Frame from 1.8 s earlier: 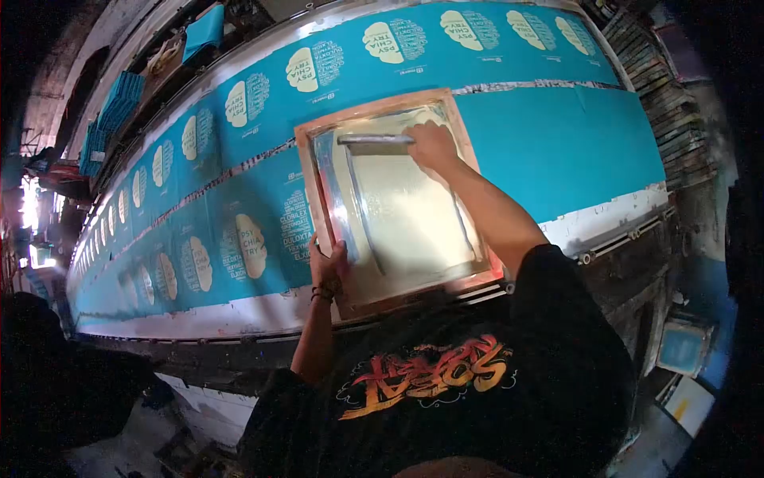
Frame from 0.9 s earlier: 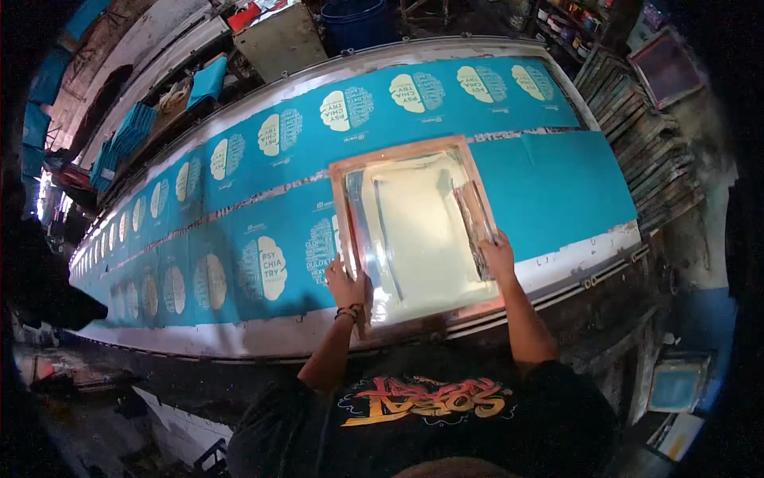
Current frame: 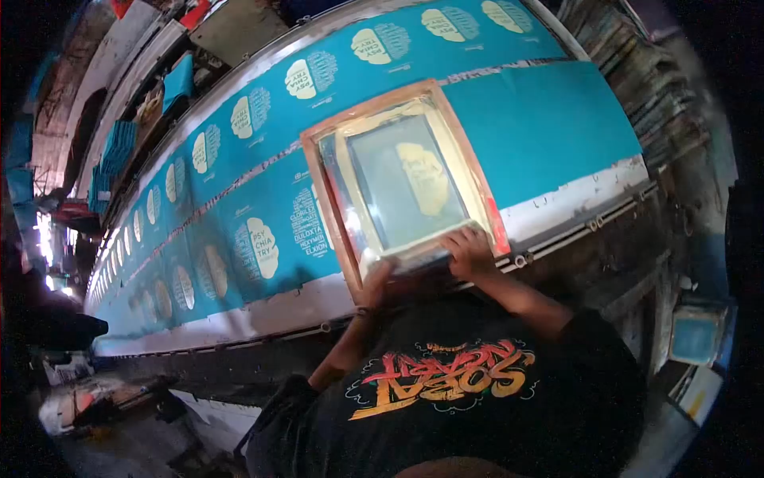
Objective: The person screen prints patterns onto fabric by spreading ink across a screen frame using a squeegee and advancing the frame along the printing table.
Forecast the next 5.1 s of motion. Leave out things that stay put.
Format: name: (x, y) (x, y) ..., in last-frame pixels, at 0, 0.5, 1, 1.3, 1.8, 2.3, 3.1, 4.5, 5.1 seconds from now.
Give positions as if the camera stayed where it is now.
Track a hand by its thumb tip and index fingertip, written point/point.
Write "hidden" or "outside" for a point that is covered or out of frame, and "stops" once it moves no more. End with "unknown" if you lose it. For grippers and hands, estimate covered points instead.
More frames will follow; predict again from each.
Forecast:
wooden screen printing frame: (403, 185) (400, 187) (407, 185) (472, 148) (491, 152) (495, 147) (491, 153) (551, 137) (551, 137)
wooden squeegee: (424, 247) (412, 217) (444, 149) (527, 126) (534, 140) (487, 123) (523, 172) (566, 99) (595, 181)
left hand: (395, 271)/(394, 264) (347, 246)/(327, 234) (351, 233)/(322, 220) (432, 192)/(396, 180) (446, 184)/(420, 166) (465, 134)/(459, 125) (451, 203)/(430, 190) (545, 99)/(536, 74) (579, 197)/(575, 186)
right hand: (454, 252)/(446, 241) (440, 219)/(431, 208) (461, 155)/(466, 145) (538, 135)/(535, 136) (549, 154)/(554, 148) (509, 123)/(503, 112) (544, 172)/(535, 165) (585, 104)/(584, 100) (613, 179)/(607, 167)

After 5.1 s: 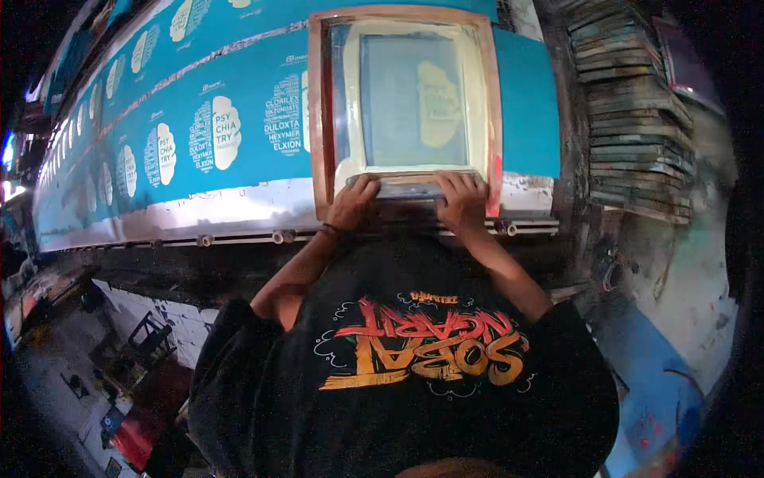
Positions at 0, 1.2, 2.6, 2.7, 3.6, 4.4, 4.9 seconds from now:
wooden screen printing frame: (408, 110) (449, 101) (512, 118) (512, 118) (505, 116) (627, 139) (625, 98)
wooden squeegee: (408, 185) (527, 112) (526, 183) (530, 190) (557, 93) (657, 194) (661, 156)
left hand: (376, 196)/(375, 181) (382, 132)/(347, 110) (505, 188)/(504, 173) (505, 192)/(503, 180) (464, 136)/(445, 132) (626, 157)/(618, 142) (618, 115)/(611, 99)
right hand: (444, 194)/(438, 175) (532, 123)/(528, 121) (545, 191)/(546, 176) (551, 198)/(550, 182) (570, 110)/(573, 101) (656, 205)/(656, 203) (659, 165)/(657, 160)

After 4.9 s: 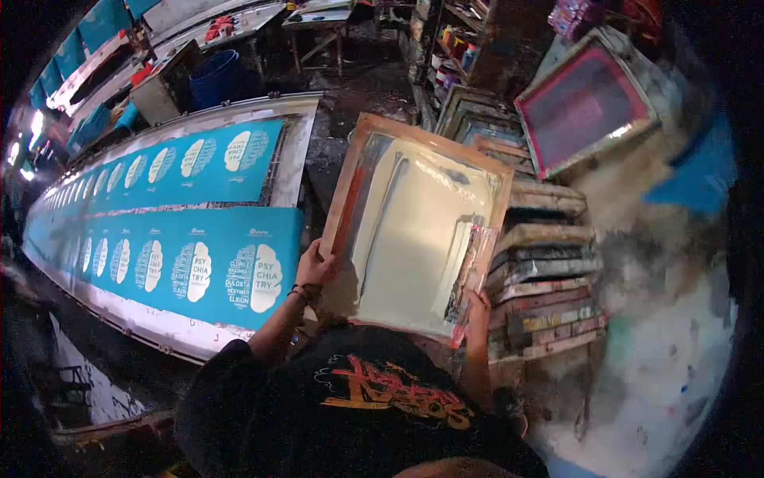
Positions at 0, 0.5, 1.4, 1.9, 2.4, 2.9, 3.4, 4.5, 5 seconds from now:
wooden screen printing frame: (413, 227) (383, 137) (329, 65) (286, 64) (247, 95) (244, 122) (244, 120) hidden hidden
wooden squeegee: (473, 277) (440, 152) (374, 56) (321, 42) (266, 60) (223, 88) (199, 108) hidden hidden
left hand: (333, 255)/(326, 239) (322, 151)/(316, 146) (308, 78)/(300, 79) (278, 82)/(269, 88) (270, 106)/(265, 120) (287, 122)/(284, 126) (281, 97)/(290, 106) unknown
right hand: (467, 291)/(467, 285) (441, 162)/(441, 163) (383, 58)/(381, 63) (327, 42)/(324, 43) (274, 55)/(266, 57) (228, 83)/(229, 88) (195, 98)/(200, 106) unknown

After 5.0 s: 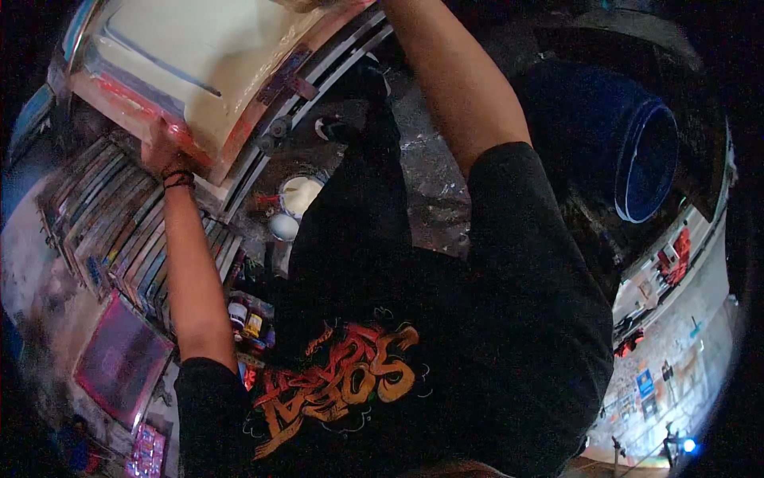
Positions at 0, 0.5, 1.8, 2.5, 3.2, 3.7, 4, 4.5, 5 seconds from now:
wooden screen printing frame: hidden (244, 55) (230, 49) (228, 39) (199, 27) (199, 27) (199, 26) (188, 27) outside
wooden squeegee: hidden outside outside outside (117, 9) (230, 73) (225, 72) (123, 3) hidden

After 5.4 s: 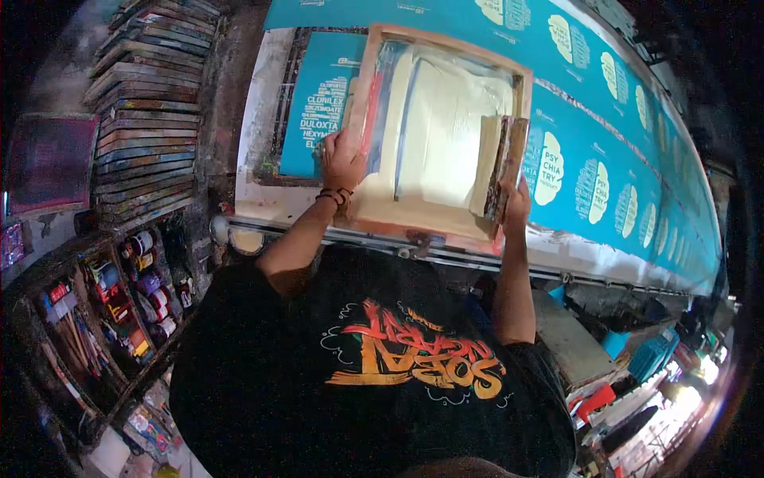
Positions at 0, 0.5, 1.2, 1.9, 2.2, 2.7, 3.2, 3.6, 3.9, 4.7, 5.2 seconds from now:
wooden screen printing frame: (437, 137) (429, 111) (443, 141) (444, 134) (497, 137) (525, 163) (523, 161) (523, 161) (524, 161) (570, 169) (588, 190)
wooden squeegee: (506, 171) (454, 84) (438, 206) (474, 79) (562, 168) (578, 200) (552, 102) (533, 238) (541, 247) (614, 199) (620, 221)
left hand: (360, 151)/(346, 128) (413, 74)/(402, 41) (377, 172)/(369, 157) (368, 148)/(350, 126) (438, 148)/(420, 131) (479, 179)/(472, 155) (542, 108)/(535, 94) (514, 236)/(515, 224) (472, 174)/(460, 157) (541, 179)/(534, 163) (559, 203)/(555, 184)
right hand: (505, 183)/(513, 167) (482, 105)/(486, 95) (466, 224)/(464, 210) (499, 110)/(498, 100) (562, 176)/(558, 176) (579, 207)/(578, 199) (568, 123)/(568, 113) (553, 244)/(553, 232) (556, 252)/(558, 240) (615, 204)/(611, 203) (620, 228)/(619, 222)

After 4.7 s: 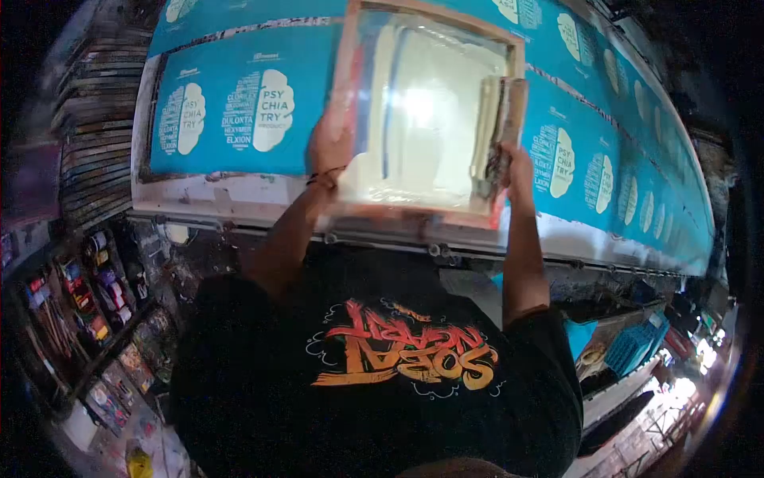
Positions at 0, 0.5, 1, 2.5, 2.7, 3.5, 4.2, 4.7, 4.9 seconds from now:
wooden screen printing frame: (427, 110) (464, 132) (467, 129) (517, 142) (544, 152) (558, 159) (561, 174) (557, 163) (561, 165)
wooden squeegee: (505, 137) (532, 170) (483, 54) (565, 162) (587, 171) (573, 102) (564, 230) (580, 129) (591, 136)
left hand: (351, 125)/(339, 110) (392, 151)/(377, 128) (469, 60)/(455, 44) (459, 142)/(445, 125) (490, 155)/(484, 137) (565, 103)/(560, 84) (514, 187)/(508, 168) (510, 175)/(495, 151) (515, 172)/(501, 149)
right hand: (506, 143)/(503, 144) (530, 180)/(531, 172) (508, 74)/(509, 62) (568, 171)/(561, 169) (588, 177)/(584, 179) (587, 122)/(587, 113) (577, 239)/(577, 230) (592, 148)/(590, 137) (600, 157)/(597, 150)

